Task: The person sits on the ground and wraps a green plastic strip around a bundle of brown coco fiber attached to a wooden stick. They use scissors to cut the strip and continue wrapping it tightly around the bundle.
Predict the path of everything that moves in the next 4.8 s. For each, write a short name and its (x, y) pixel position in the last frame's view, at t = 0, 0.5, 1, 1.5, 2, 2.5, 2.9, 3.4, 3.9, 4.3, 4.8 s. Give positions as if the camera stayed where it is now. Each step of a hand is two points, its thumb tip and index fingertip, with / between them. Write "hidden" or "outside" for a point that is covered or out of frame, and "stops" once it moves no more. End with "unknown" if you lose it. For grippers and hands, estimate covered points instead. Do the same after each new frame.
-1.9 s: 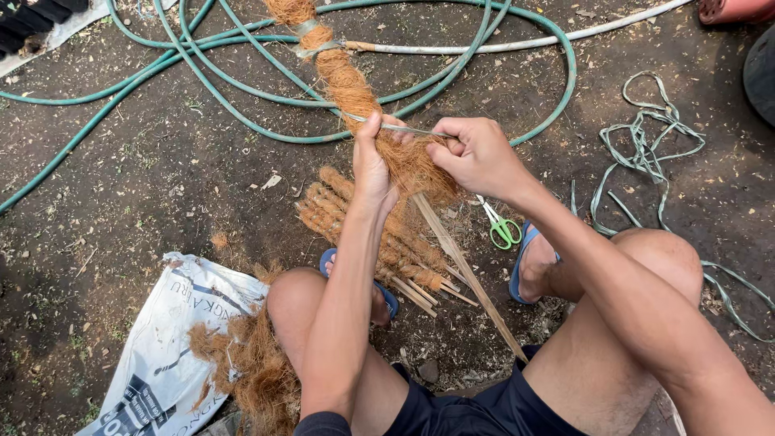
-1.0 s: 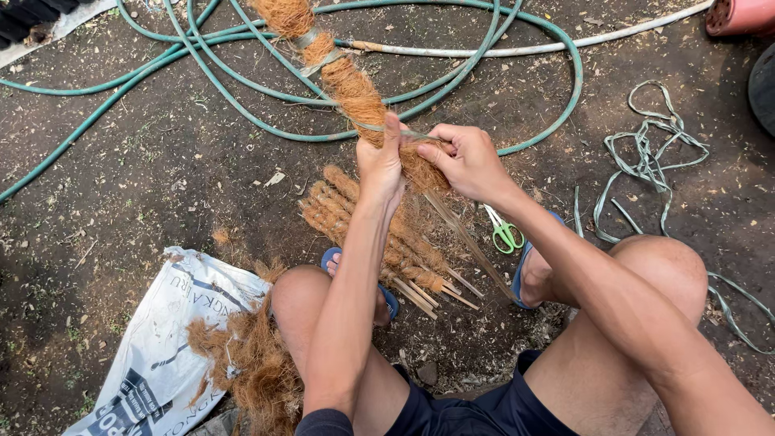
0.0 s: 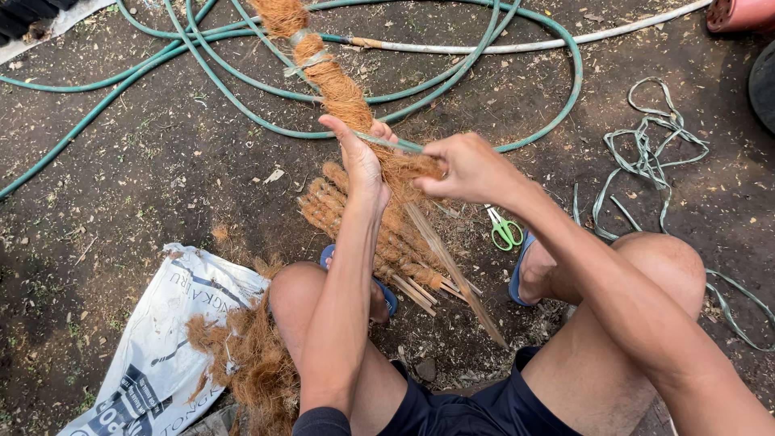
wooden stick wrapped in coco fiber: (371, 139) (369, 137) (443, 129) (399, 120) (399, 140) (512, 178) (523, 188) (454, 156) (482, 156) (477, 146) (386, 139)
green plastic strip: (397, 144) (405, 131) (487, 84) (449, 125) (451, 115) (493, 156) (495, 166) (496, 140) (439, 173) (442, 158) (434, 139)
left hand: (320, 124)/(372, 140) (357, 122)/(385, 135) (451, 139)/(427, 120) (411, 114)/(410, 117) (376, 114)/(422, 138) (483, 175)/(505, 218) (510, 192)/(521, 187) (464, 161)/(456, 137) (468, 181)/(459, 180) (460, 179)/(451, 162) (388, 131)/(378, 116)
right hand: (421, 183)/(429, 176) (443, 133)/(431, 136) (521, 101)/(494, 98) (494, 148)/(477, 152) (488, 129)/(479, 137) (466, 147)/(458, 152) (466, 147)/(468, 142) (512, 163)/(529, 157) (433, 161)/(441, 159) (448, 168)/(449, 152) (499, 156)/(510, 176)

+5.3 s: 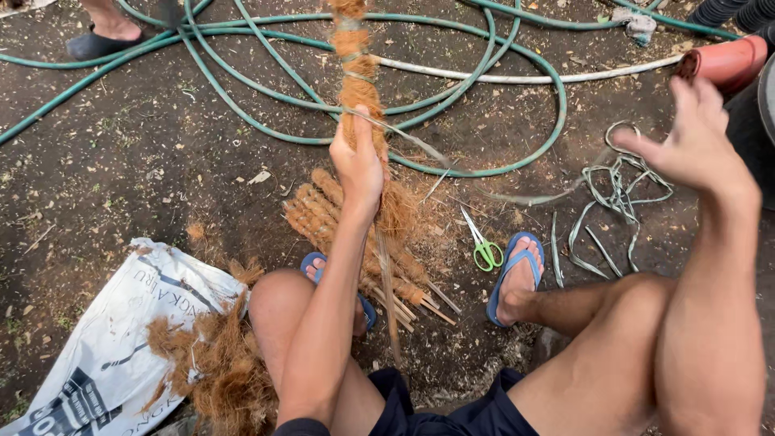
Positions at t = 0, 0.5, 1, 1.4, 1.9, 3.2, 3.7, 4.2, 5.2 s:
wooden stick wrapped in coco fiber: (363, 136) (420, 139) (405, 141) (411, 148) (426, 153) (418, 156) (421, 157) (414, 144) (405, 147)
green plastic strip: (418, 143) (433, 133) (423, 135) (429, 134) (440, 138) (430, 143) (424, 155) (429, 135) (416, 149)
left hand: (362, 110)/(372, 110) (432, 131)/(426, 120) (398, 121)/(414, 123) (387, 125)/(428, 134) (415, 133)/(440, 138) (436, 157)/(418, 130) (424, 164)/(435, 140) (412, 127)/(417, 122) (375, 127)/(416, 138)
right hand: (623, 140)/(666, 85) (446, 145)/(444, 153) (441, 152)/(431, 150) (443, 146)/(436, 131) (449, 152)/(439, 151) (451, 149)/(440, 128) (438, 160)/(418, 143) (444, 145)/(441, 118) (429, 152)/(431, 141)

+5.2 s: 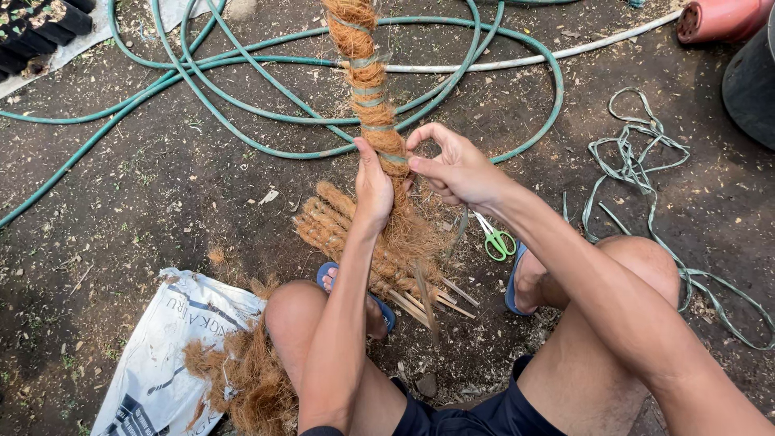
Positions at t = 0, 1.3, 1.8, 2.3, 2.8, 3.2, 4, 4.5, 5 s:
wooden stick wrapped in coco fiber: (390, 157) (395, 164) (412, 144) (403, 166) (410, 167) (400, 158) (411, 165) (409, 156) (425, 151)
green plastic strip: (397, 159) (393, 163) (423, 145) (398, 163) (410, 156) (395, 133) (411, 139) (413, 152) (419, 136)
left hand: (356, 143)/(400, 146) (360, 143)/(389, 130) (406, 150)/(408, 146) (378, 155)/(408, 155) (379, 147)/(418, 163) (388, 155)/(412, 154) (383, 145)/(427, 168) (417, 158)/(406, 143) (423, 165)/(421, 144)
right hand: (410, 160)/(411, 149) (402, 166)/(393, 151) (422, 146)/(424, 142) (412, 165)/(406, 139) (414, 159)/(408, 153) (406, 161)/(407, 137) (413, 169)/(408, 158) (420, 154)/(425, 152) (431, 147)/(416, 146)

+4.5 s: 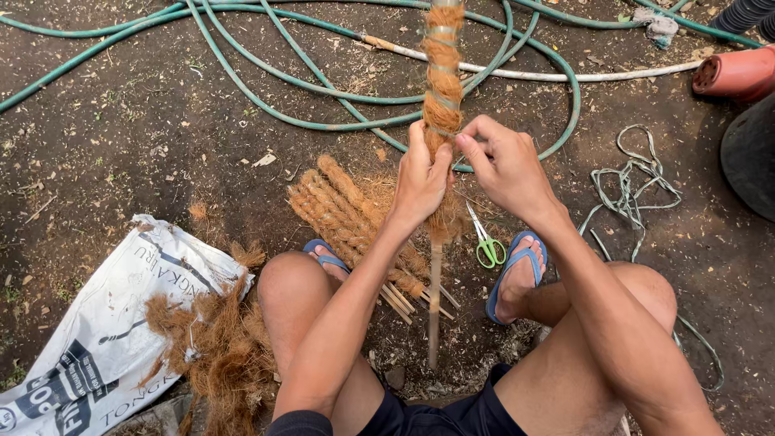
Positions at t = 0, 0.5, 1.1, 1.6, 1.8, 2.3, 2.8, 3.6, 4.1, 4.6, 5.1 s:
wooden stick wrapped in coco fiber: (440, 139) (454, 137) (415, 140) (412, 139) (412, 138) (414, 140) (408, 137) (401, 142) (380, 139) (363, 139) (364, 138)
green plastic strip: (451, 136) (461, 119) (414, 172) (383, 182) (381, 183) (376, 178) (395, 170) (379, 176) (359, 170) (349, 170) (352, 180)
left hand: (449, 143)/(439, 125) (450, 152)/(450, 130) (396, 125)/(421, 128) (382, 112)/(404, 100) (385, 115)/(407, 109) (391, 113)/(411, 104) (382, 119)/(382, 104) (363, 104)/(408, 128) (349, 105)/(388, 118) (339, 111)/(368, 115) (335, 121)/(363, 115)
right hand: (459, 139)/(462, 138) (472, 133)/(455, 129) (436, 191)/(435, 194) (409, 208)/(429, 167) (422, 191)/(430, 169) (416, 185)/(429, 170) (419, 181)/(430, 180) (460, 173)/(466, 156) (454, 185)/(438, 178) (496, 124)/(516, 108) (407, 188)/(414, 162)

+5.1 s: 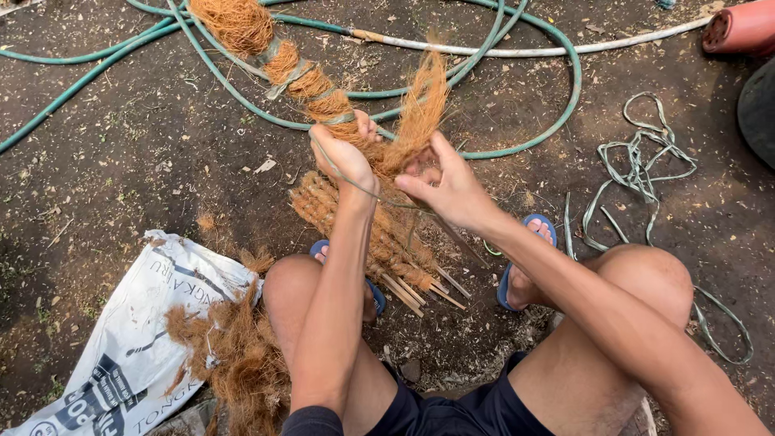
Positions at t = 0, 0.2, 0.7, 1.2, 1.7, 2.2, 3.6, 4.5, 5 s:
wooden stick wrapped in coco fiber: (354, 136) (364, 134) (382, 136) (411, 121) (521, 63) (479, 87) (410, 118) (392, 120) (417, 120)
green plastic strip: (346, 178) (352, 180) (363, 195) (385, 180) (361, 130) (372, 141) (385, 117) (369, 117) (383, 121)
left hand: (324, 120)/(351, 111) (337, 120)/(364, 113) (374, 110)/(386, 132) (372, 105)/(389, 85) (285, 126)/(312, 149) (414, 121)/(419, 108) (408, 115)/(423, 108) (385, 114)/(407, 151) (394, 117)/(413, 115)
right hand: (400, 182)/(407, 154) (407, 171)/(403, 151) (412, 148)/(410, 128) (430, 117)/(436, 84) (540, 51)/(527, 46) (503, 81)/(505, 68) (447, 109)/(439, 116) (414, 154)/(414, 121) (416, 154)/(425, 115)

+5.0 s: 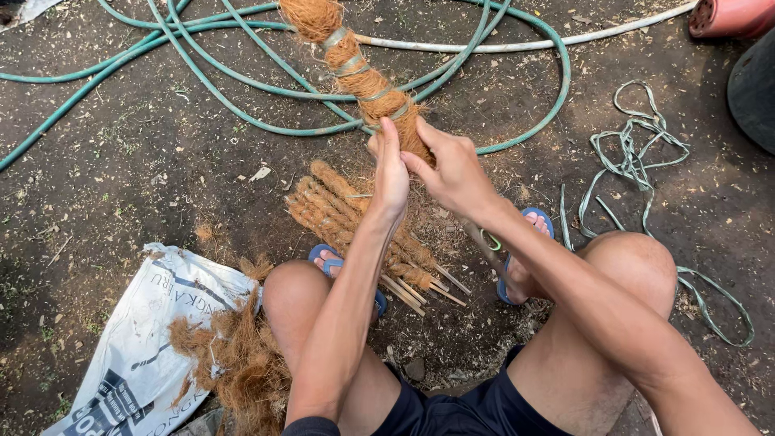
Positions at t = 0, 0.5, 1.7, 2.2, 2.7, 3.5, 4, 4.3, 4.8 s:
wooden stick wrapped in coco fiber: (402, 125) (428, 116) (460, 106) (471, 106) (448, 116) (425, 134) (369, 130) (359, 124) (347, 128)
green plastic strip: (369, 127) (371, 96) (444, 138) (350, 93) (391, 108) (369, 138) (353, 108) (338, 102) (341, 86)
left hand: (380, 123)/(399, 120) (378, 115)/(367, 100) (452, 149)/(449, 149) (207, 123)/(260, 84) (381, 122)/(355, 122) (436, 123)/(437, 103) (389, 109)/(392, 121) (374, 99)/(373, 104) (362, 92)/(362, 101)
right hand: (402, 158)/(409, 120) (427, 140)/(418, 117) (454, 98)/(447, 85) (463, 99)/(454, 82) (443, 118)/(433, 93) (431, 140)/(424, 103) (401, 194)/(413, 210) (394, 189)/(401, 193) (407, 195)/(415, 214)

